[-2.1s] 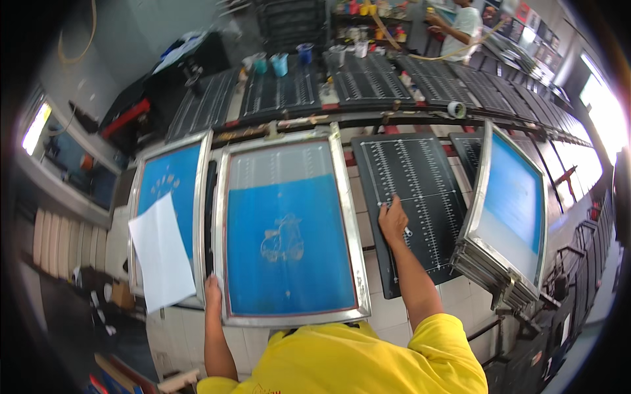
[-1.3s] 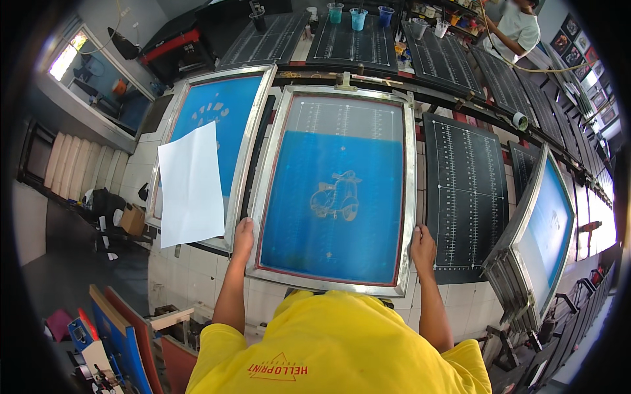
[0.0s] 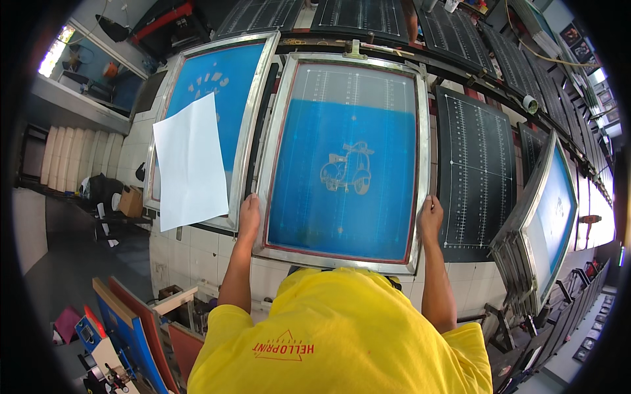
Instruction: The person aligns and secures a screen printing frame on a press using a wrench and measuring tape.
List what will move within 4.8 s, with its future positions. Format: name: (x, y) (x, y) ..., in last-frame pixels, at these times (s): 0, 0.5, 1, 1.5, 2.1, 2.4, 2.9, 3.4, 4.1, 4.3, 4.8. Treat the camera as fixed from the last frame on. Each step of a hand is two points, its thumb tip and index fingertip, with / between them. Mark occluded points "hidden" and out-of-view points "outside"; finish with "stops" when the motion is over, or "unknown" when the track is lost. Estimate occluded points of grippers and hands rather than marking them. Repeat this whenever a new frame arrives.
small silver wrench: (432, 199) (432, 200) (433, 200) (433, 200) (443, 194) (393, 252) (438, 201) (438, 196) stops
right hand: (430, 197)/(428, 195) (430, 194)/(427, 194) (430, 193)/(427, 195) (430, 193)/(429, 194) (446, 188)/(439, 188) (395, 228)/(382, 232) (433, 200)/(428, 201) stops

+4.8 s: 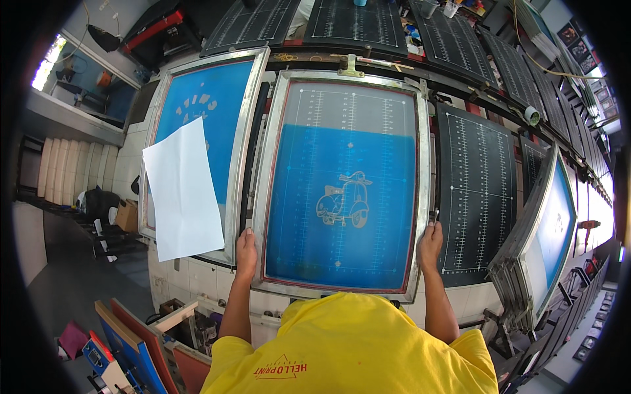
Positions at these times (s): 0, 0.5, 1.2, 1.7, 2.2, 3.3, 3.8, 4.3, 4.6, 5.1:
small silver wrench: (436, 221) (435, 217) (436, 216) (437, 214) (409, 134) (335, 90) (337, 82) (321, 66) (312, 66) (297, 69)
left hand: (248, 230)/(255, 231) (247, 230)/(253, 229) (248, 227)/(250, 224) (249, 230)/(251, 228) (248, 230)/(250, 229) (251, 234)/(256, 233) (256, 231)/(251, 222) (277, 86)/(274, 77) (279, 76)/(281, 78) (280, 76)/(284, 77)
right hand: (433, 223)/(429, 225) (433, 222)/(430, 222) (432, 219)/(430, 221) (436, 218)/(434, 217) (410, 141)/(402, 140) (333, 87)/(329, 85) (338, 85)/(332, 87) (328, 70)/(327, 71) (321, 68)/(319, 67) (310, 68)/(307, 68)

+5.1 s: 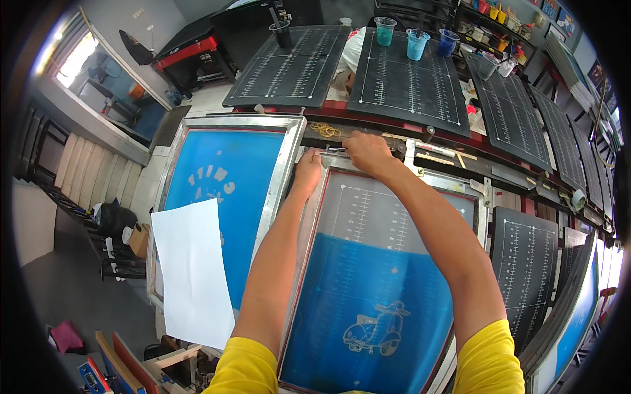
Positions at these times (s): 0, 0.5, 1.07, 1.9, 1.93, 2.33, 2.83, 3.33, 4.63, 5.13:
small silver wrench: (339, 150) (324, 146) (333, 150) (447, 250) (457, 256) (500, 293) (496, 302) (499, 300) (516, 297) (467, 334)
left hand: (317, 153)/(322, 152) (319, 152)/(323, 152) (320, 149)/(324, 150) (320, 151)/(317, 153) (321, 151)/(319, 152) (326, 149)/(322, 148) (324, 148)/(317, 147) (323, 145)/(317, 146) (271, 326)/(273, 317) (268, 321)/(270, 311)
right hand: (356, 151)/(351, 149) (331, 148)/(331, 146) (345, 152)/(346, 151) (453, 255)/(451, 246) (463, 262)/(461, 253) (503, 302)/(504, 296) (498, 308)/(499, 304) (500, 307)/(501, 303) (513, 297)/(504, 306) (461, 340)/(456, 334)

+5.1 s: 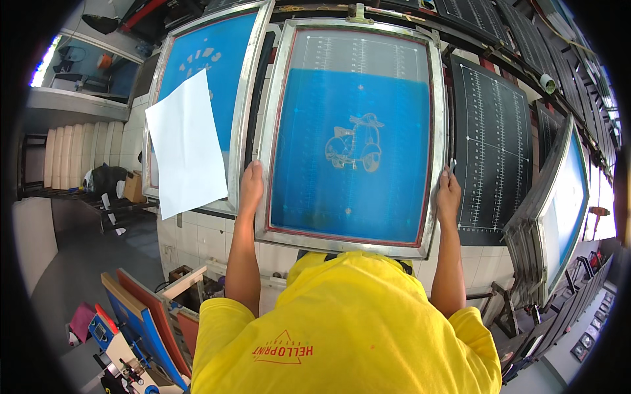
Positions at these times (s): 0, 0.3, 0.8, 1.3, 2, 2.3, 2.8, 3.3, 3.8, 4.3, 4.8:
blue printing screen with scooter design: (354, 133) (354, 132) (354, 133) (355, 131) (355, 131) (355, 131) (356, 131) (354, 131) (355, 130) (357, 121) (357, 121)
small silver wrench: (452, 168) (452, 164) (451, 162) (451, 163) (450, 163) (451, 163) (451, 163) (450, 164) (454, 123) (354, 38) (341, 36)
left hand: (255, 162)/(257, 161) (256, 161)/(259, 159) (256, 161)/(259, 158) (255, 162)/(259, 160) (256, 161)/(259, 160) (256, 161)/(259, 158) (257, 160)/(261, 158) (257, 160)/(260, 159) (256, 164)/(256, 164) (255, 170)/(261, 173) (256, 169)/(260, 181)
right hand: (447, 173)/(441, 171) (445, 168)/(440, 166) (445, 168)/(443, 164) (443, 167)/(439, 165) (443, 167)/(442, 164) (444, 166)/(438, 166) (445, 166)/(441, 163) (443, 167)/(438, 165) (450, 128)/(445, 131) (356, 38)/(349, 44) (341, 34)/(334, 36)

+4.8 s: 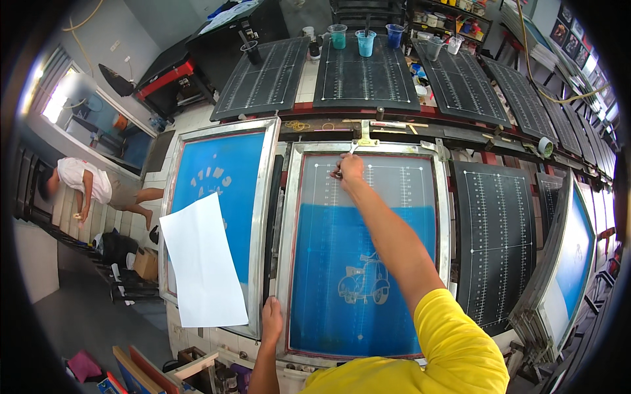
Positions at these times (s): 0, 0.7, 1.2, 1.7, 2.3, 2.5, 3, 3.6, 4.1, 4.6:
small silver wrench: (348, 156) (367, 147) (349, 128) (382, 155) (360, 163) (372, 154) (391, 150) (356, 131) (367, 138) (349, 120)
right hand: (348, 154)/(341, 155) (366, 152)/(367, 159) (339, 132)/(343, 130) (383, 158)/(379, 163) (367, 151)/(360, 152) (369, 150)/(363, 154) (390, 150)/(393, 158) (365, 127)/(366, 124) (376, 135)/(374, 131) (371, 126)/(369, 124)

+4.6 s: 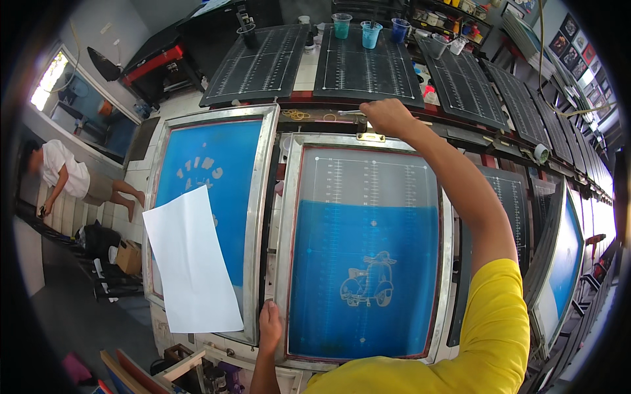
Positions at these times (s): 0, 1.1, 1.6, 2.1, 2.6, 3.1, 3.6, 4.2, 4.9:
small silver wrench: (354, 112) (480, 201) (485, 181) (475, 170) (456, 208) (453, 208) (454, 203) stops
left hand: (271, 303)/(277, 310) (267, 300)/(271, 306) (266, 300)/(271, 302) (266, 300)/(271, 306) (265, 300)/(267, 298) (264, 299)/(267, 299) (266, 298)/(265, 294) stops
right hand: (377, 120)/(374, 118) (476, 198)/(468, 195) (478, 181)/(469, 180) (472, 169)/(464, 175) (452, 212)/(450, 209) (449, 212)/(448, 206) (451, 208)/(448, 211) stops

